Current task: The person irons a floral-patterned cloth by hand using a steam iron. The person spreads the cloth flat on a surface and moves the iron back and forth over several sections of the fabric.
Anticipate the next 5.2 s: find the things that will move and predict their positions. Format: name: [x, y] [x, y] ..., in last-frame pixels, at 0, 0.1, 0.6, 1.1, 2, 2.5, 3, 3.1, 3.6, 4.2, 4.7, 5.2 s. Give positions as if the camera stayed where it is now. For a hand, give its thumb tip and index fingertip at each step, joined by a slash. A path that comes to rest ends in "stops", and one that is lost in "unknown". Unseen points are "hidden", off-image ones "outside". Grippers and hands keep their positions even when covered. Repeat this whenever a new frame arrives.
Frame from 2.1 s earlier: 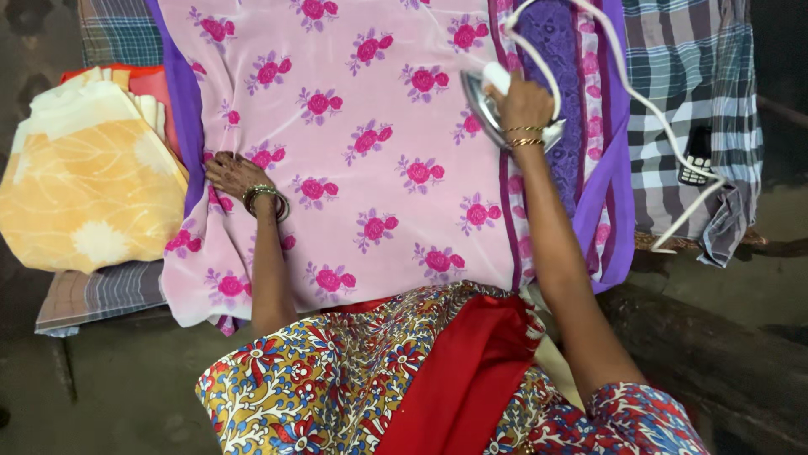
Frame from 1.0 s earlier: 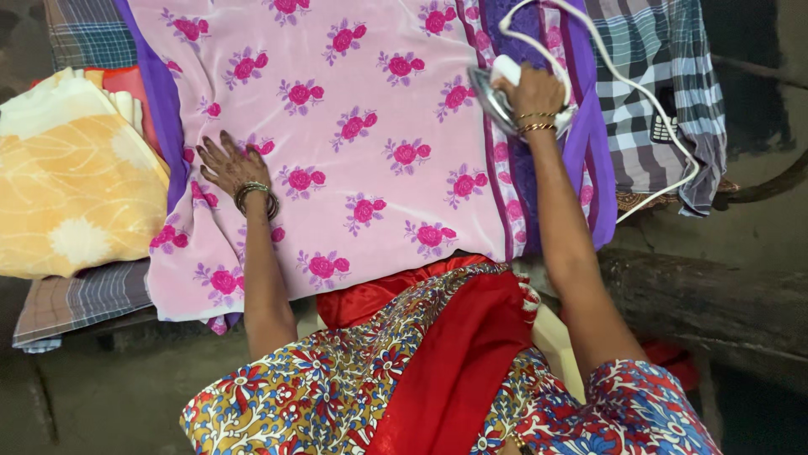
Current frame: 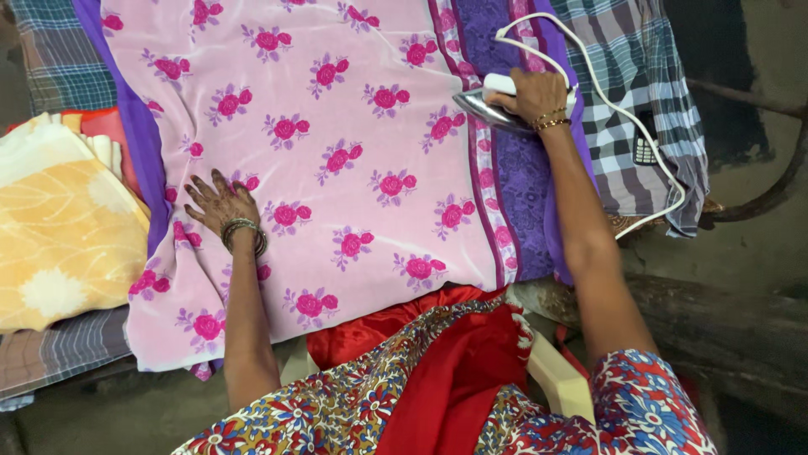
white and steel electric iron: [505, 104] [504, 89] [514, 54] [524, 75] [531, 158] [538, 123] [474, 149] [482, 136] [364, 197] [355, 146] [274, 169] [298, 141]
left hand: [237, 186]/[214, 172] [238, 186]/[214, 173] [241, 188]/[217, 174] [240, 187]/[216, 174] [273, 198]/[249, 179] [280, 208]/[258, 193] [233, 210]/[206, 198] [221, 210]/[192, 199] [210, 205]/[176, 197] stops
right hand: [485, 103]/[519, 86] [485, 88]/[520, 72] [494, 38]/[527, 31] [507, 60]/[539, 53] [512, 158]/[542, 138] [517, 113]/[550, 111] [455, 148]/[484, 133] [458, 129]/[489, 123] [341, 198]/[368, 179] [326, 135]/[351, 126] [253, 172]/[268, 149] [275, 132]/[292, 118]

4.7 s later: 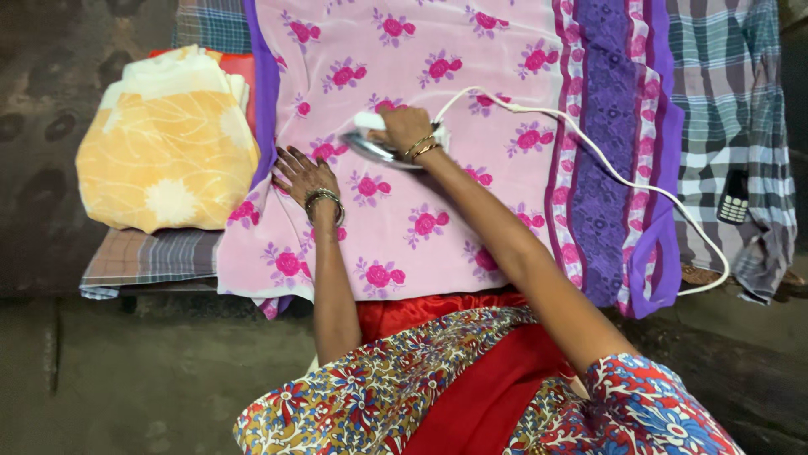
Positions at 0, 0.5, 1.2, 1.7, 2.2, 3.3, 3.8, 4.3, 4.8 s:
white and steel electric iron: [388, 139] [413, 119] [474, 149] [452, 193] [546, 141] [605, 152] [607, 159] [608, 166] [573, 169]
left hand: [319, 157]/[287, 146] [320, 157]/[289, 144] [307, 154]/[283, 144] [314, 154]/[292, 141] [413, 196]/[395, 165] [504, 218]/[503, 223] [493, 201]/[492, 199] [486, 200]/[486, 192] [495, 244]/[491, 222]
right hand: [370, 137]/[387, 119] [395, 105]/[413, 97] [453, 135]/[477, 132] [434, 178]/[459, 174] [530, 120]/[553, 123] [589, 137]/[617, 138] [590, 145]/[618, 145] [589, 151]/[616, 153] [556, 161]/[585, 151]

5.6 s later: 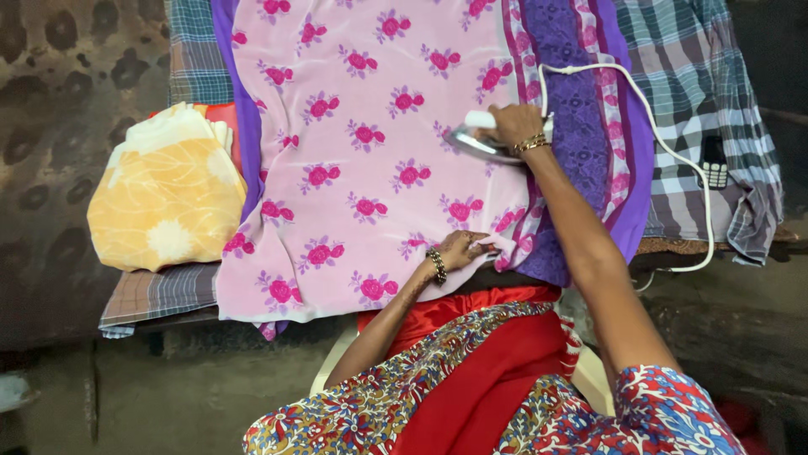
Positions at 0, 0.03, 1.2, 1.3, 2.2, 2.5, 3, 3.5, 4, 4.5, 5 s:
white and steel electric iron: [495, 136] [490, 139] [441, 122] [439, 121] [455, 120] [413, 147] [441, 118] [435, 113] [357, 132] [392, 97] [428, 86]
left hand: [490, 250]/[494, 239] [489, 252]/[495, 240] [288, 182]/[265, 181] [286, 185]/[270, 183] [321, 154]/[312, 138] [362, 135]/[345, 120] [301, 164]/[272, 154] stops
right hand: [477, 133]/[494, 120] [474, 138]/[488, 124] [418, 115]/[442, 104] [418, 115]/[441, 104] [437, 109]/[457, 100] [394, 145]/[416, 132] [418, 110]/[442, 101] [417, 101]/[438, 95] [338, 130]/[353, 112] [372, 89]/[387, 72] [408, 77]/[426, 59]

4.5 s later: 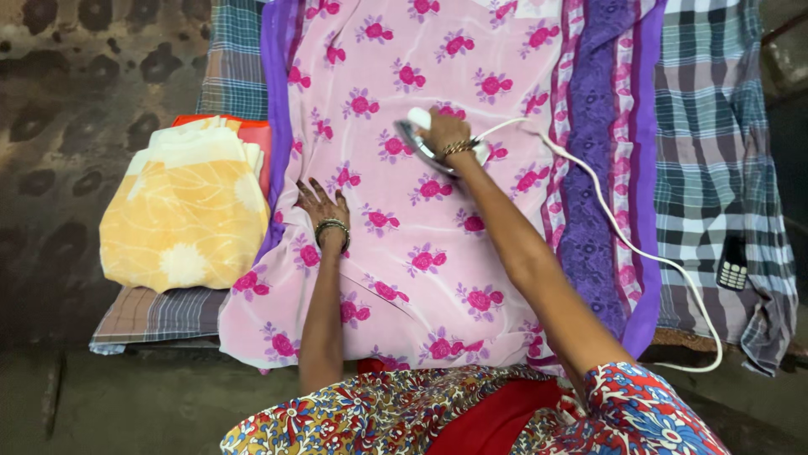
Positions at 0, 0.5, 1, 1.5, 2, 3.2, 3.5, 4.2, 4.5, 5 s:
white and steel electric iron: [433, 140] [470, 136] [471, 141] [504, 160] [476, 189] [413, 200] [425, 162] [460, 204] [554, 188] [625, 202]
left hand: [338, 192]/[308, 178] [338, 191]/[305, 178] [339, 191]/[308, 179] [336, 189]/[305, 177] [335, 189]/[304, 178] [338, 186]/[307, 176] [341, 187]/[309, 176] [341, 188]/[314, 175] [335, 189]/[300, 183] [304, 184]/[294, 179]
right hand: [416, 130]/[433, 117] [453, 124]/[472, 110] [457, 130]/[469, 113] [488, 148]/[500, 134] [459, 180]/[473, 163] [393, 190]/[411, 178] [405, 152]/[423, 138] [445, 192]/[462, 180] [540, 169]/[563, 165] [614, 179]/[638, 182]

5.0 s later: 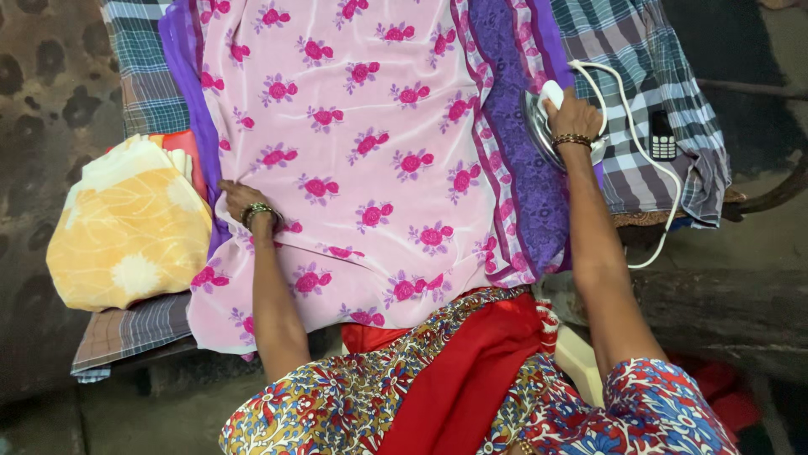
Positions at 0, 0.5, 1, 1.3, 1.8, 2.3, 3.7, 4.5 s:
white and steel electric iron: [559, 123] [551, 130] [549, 131] [549, 120] [526, 115] [539, 122] [532, 137] [539, 116]
pink floral cloth with purple border: [386, 155] [374, 152] [386, 159] [381, 165] [388, 163] [385, 166] [377, 168] [384, 173]
left hand: [242, 182]/[231, 180] [192, 165]/[193, 177] [384, 182]/[371, 164] [529, 254]/[518, 207] [513, 246]/[521, 240] [483, 202]/[483, 201] [552, 243]/[557, 238] [509, 290]/[523, 286]
right hand: [544, 102]/[568, 100] [536, 111]/[559, 109] [532, 116]/[556, 110] [530, 102]/[555, 98] [501, 112]/[526, 99] [516, 115]/[540, 103] [514, 131]/[531, 114] [517, 104]/[542, 95]

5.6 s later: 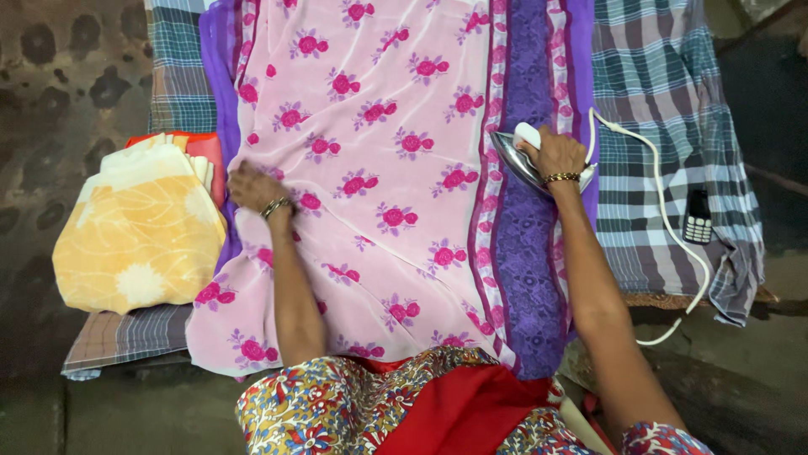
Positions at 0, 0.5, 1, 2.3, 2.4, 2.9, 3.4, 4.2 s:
white and steel electric iron: [537, 157] [531, 158] [528, 158] [473, 199] [454, 217] [571, 189] [512, 245] [551, 184]
pink floral cloth with purple border: [404, 187] [406, 186] [402, 193] [401, 212] [400, 212] [399, 215] [400, 217] [400, 210]
left hand: [258, 171]/[250, 164] [341, 98]/[329, 83] [325, 97]/[317, 85] [306, 217]/[282, 203] [306, 219]/[282, 207] [308, 222]/[283, 211] [309, 225]/[294, 205] [312, 222]/[293, 207]
right hand: [516, 146]/[543, 141] [510, 146]/[539, 143] [510, 146]/[536, 142] [450, 196]/[467, 183] [432, 214]/[449, 198] [548, 175]/[577, 172] [495, 240]/[515, 227] [531, 180]/[555, 165]

